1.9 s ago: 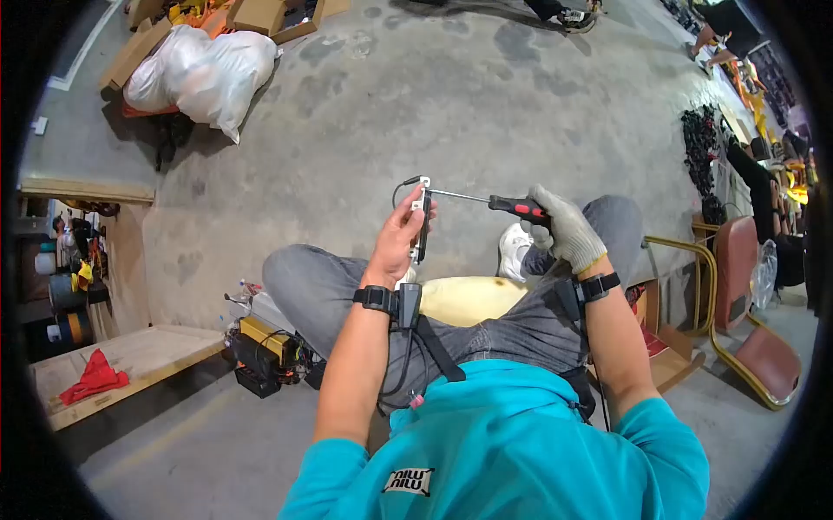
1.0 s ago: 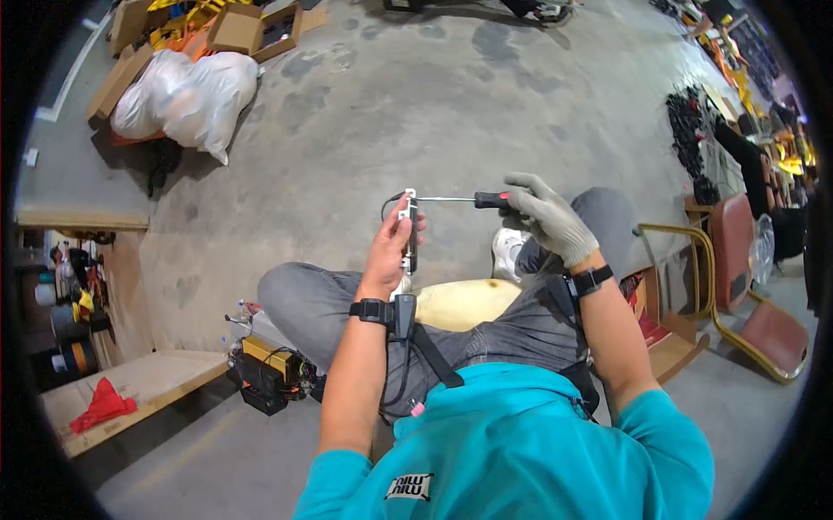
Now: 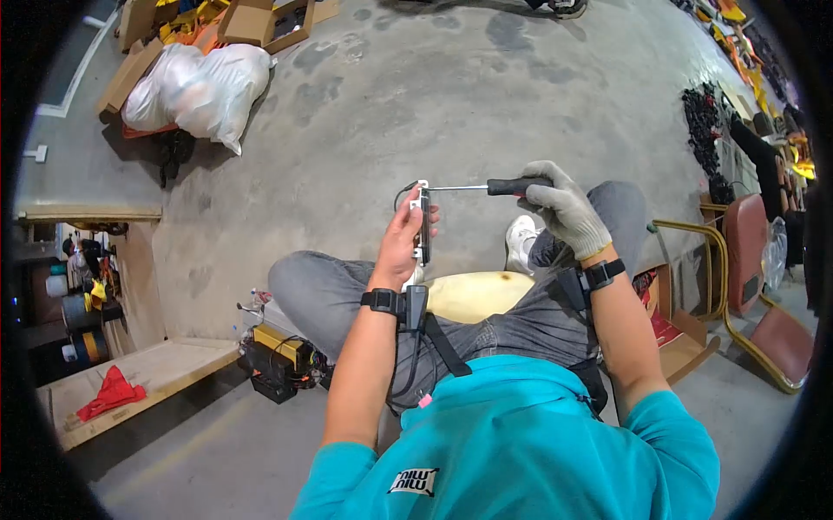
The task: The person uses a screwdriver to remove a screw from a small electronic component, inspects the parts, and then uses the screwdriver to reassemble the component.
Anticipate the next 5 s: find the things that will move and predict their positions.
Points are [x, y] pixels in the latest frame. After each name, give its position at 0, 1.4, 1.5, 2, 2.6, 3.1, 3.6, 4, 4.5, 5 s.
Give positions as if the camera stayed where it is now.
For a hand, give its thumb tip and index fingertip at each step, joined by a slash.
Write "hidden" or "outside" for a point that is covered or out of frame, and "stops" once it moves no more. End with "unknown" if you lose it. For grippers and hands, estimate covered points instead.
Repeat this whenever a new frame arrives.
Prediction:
black electronic component with white bracket: [423, 222] [421, 222] [420, 222] [420, 223] [420, 222] [408, 218] [409, 215] [411, 216] [419, 206] [415, 199]
left hand: [418, 207]/[418, 188] [416, 206]/[418, 186] [416, 205]/[418, 187] [415, 206]/[418, 187] [411, 204]/[415, 187] [409, 208]/[403, 189] [411, 212]/[409, 189] [413, 212]/[414, 193] [421, 196]/[423, 192] [411, 182]/[422, 183]
right hand: [534, 179]/[524, 174] [531, 177]/[522, 174] [529, 181]/[520, 177] [522, 195]/[516, 192] [529, 183]/[522, 178] [528, 186]/[520, 182] [525, 189]/[518, 184] [522, 191]/[515, 186] [537, 179]/[528, 175] [543, 174]/[534, 172]

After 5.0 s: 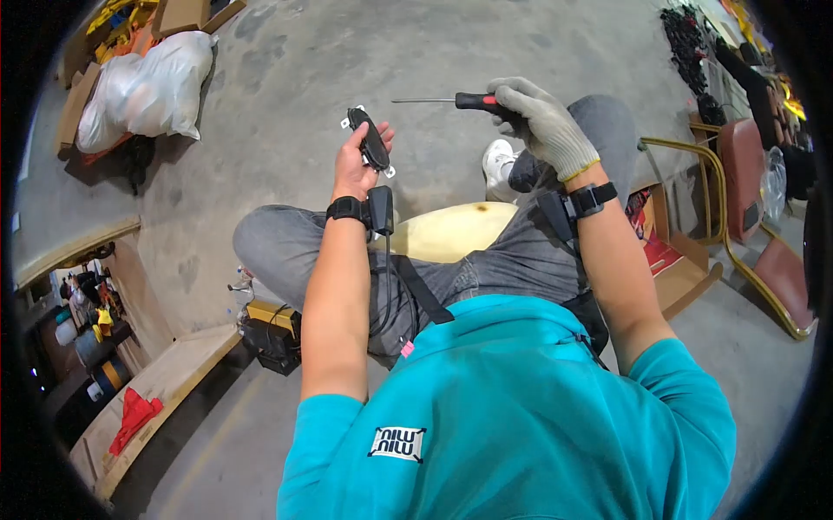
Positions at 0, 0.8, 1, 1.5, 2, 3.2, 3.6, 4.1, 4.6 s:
red and black screwdriver: [462, 100] [446, 119] [445, 120] [444, 121] [445, 129] [450, 128] [445, 126] [444, 121] [447, 131]
black electronic component with white bracket: [370, 140] [372, 161] stops
left hand: [360, 123]/[375, 122] [348, 148]/[376, 140] [354, 147]/[382, 141] [358, 146]/[385, 141] [360, 147]/[383, 142] [366, 148]/[389, 148] stops
right hand: [503, 90]/[493, 89] [486, 109]/[479, 101] [484, 110]/[476, 101] [481, 108]/[475, 104] [483, 101]/[481, 124] [489, 102]/[478, 111] [489, 103]/[475, 108] [492, 95]/[478, 96] [480, 106]/[474, 118]

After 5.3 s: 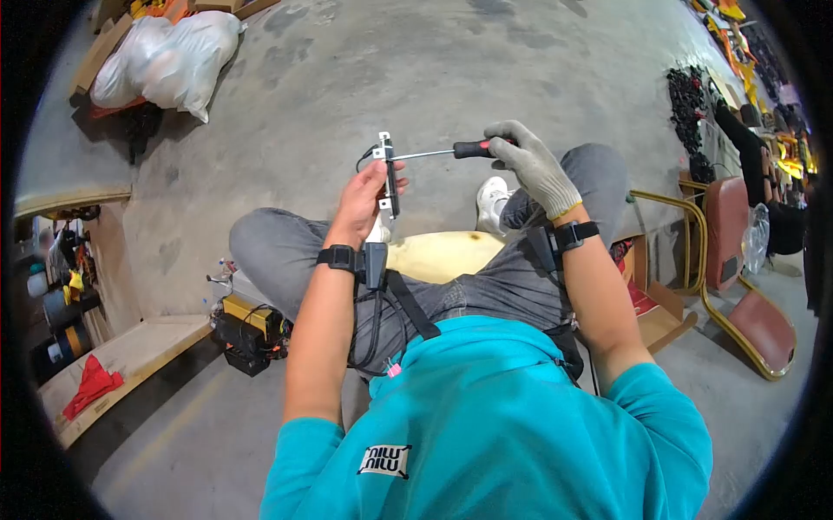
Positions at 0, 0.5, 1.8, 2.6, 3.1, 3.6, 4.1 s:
right hand: [495, 140]/[489, 134] [481, 150]/[481, 130] [500, 136]/[490, 138] [501, 142]/[491, 131] [497, 140]/[486, 137] stops

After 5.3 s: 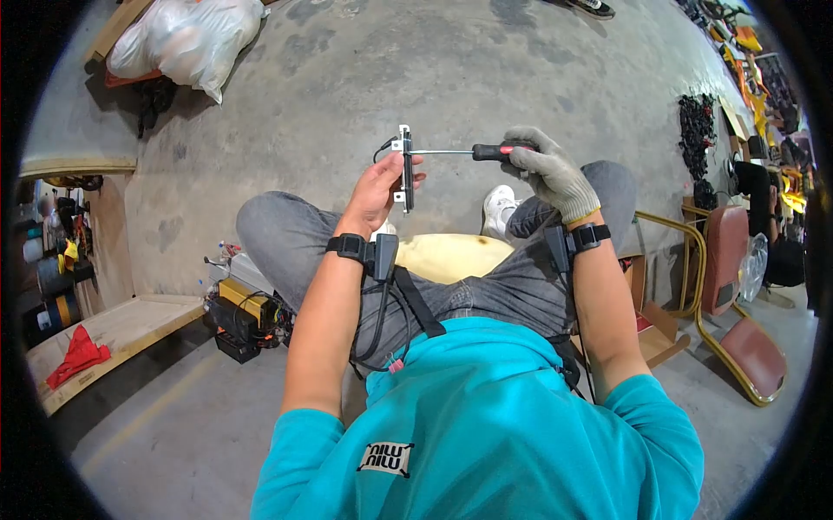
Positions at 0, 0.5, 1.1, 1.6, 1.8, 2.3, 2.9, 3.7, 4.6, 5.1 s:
red and black screwdriver: [479, 152] [478, 152] [491, 120] [451, 138] [434, 143] [430, 140] [433, 145] [437, 144] [441, 156] [460, 133]
black electronic component with white bracket: [406, 169] [405, 169] [410, 172] [420, 176] [421, 177] [419, 179] [426, 187] [428, 184] [428, 188] [424, 161]
left hand: [398, 151]/[418, 158] [397, 152]/[418, 158] [402, 154]/[417, 160] [419, 158]/[426, 160] [419, 160]/[427, 159] [422, 162]/[427, 161] [433, 175]/[430, 159] [438, 184]/[427, 165] [439, 195]/[433, 183] [428, 152]/[431, 148]
right hand: [518, 141]/[508, 138] [518, 144]/[507, 138] [529, 136]/[509, 131] [436, 161]/[442, 150] [434, 162]/[437, 147] [429, 162]/[431, 149] [439, 165]/[440, 148] [440, 164]/[444, 153] [440, 180]/[443, 171] [449, 152]/[450, 159]

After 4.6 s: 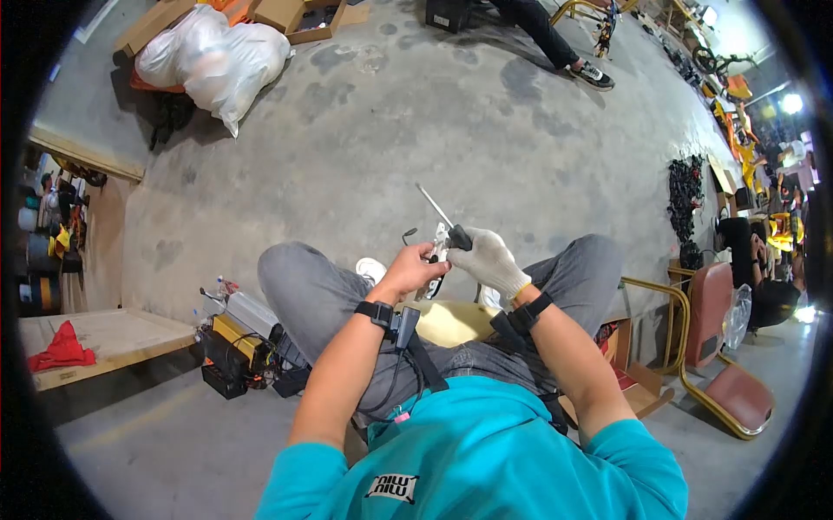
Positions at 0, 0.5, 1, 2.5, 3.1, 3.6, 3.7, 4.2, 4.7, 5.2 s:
red and black screwdriver: [456, 231] [473, 211] [521, 206] [488, 228] [491, 237] stops
black electronic component with white bracket: [439, 259] [438, 234] [418, 231] stops
left hand: [447, 265]/[442, 253] [444, 226]/[444, 221] [420, 217]/[423, 223] [413, 221]/[422, 217] [416, 224]/[422, 211] [419, 227]/[421, 209] [419, 227]/[421, 208] [423, 232]/[422, 213] stops
right hand: [453, 253]/[455, 244] [462, 227]/[461, 233] [504, 214]/[504, 218] [512, 249]/[508, 231] [524, 239]/[517, 230] [523, 237]/[517, 232] [523, 234]/[517, 233] [532, 231]/[518, 231] [525, 237]/[519, 230] [533, 225]/[522, 224]

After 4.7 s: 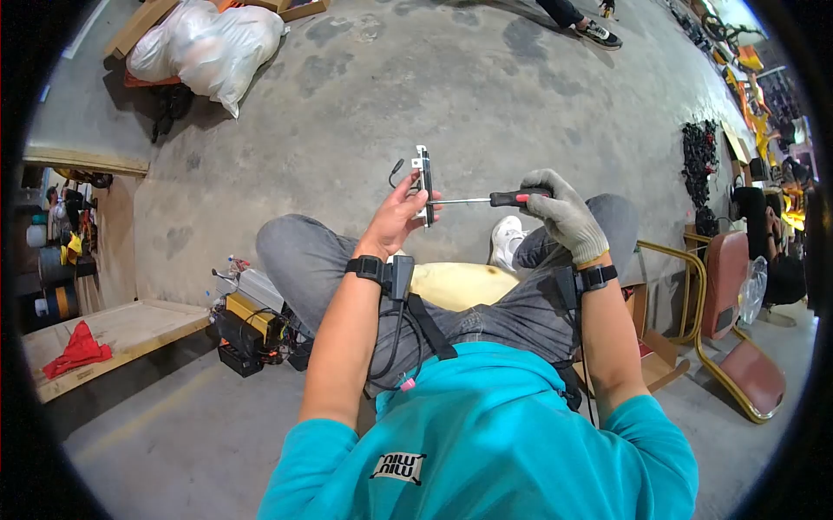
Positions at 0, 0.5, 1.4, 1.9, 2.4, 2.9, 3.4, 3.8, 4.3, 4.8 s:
red and black screwdriver: [496, 199] [497, 198] [495, 200] [497, 195] [495, 194] [495, 196] [507, 167] [463, 186] [442, 198] [484, 181]
right hand: [532, 193]/[525, 187] [539, 180]/[528, 179] [528, 199]/[522, 192] [535, 183]/[524, 184] [533, 185]/[524, 178] [529, 187]/[520, 184] [539, 177]/[525, 175] [453, 209]/[460, 201] [443, 211]/[447, 197] [473, 197]/[479, 204]

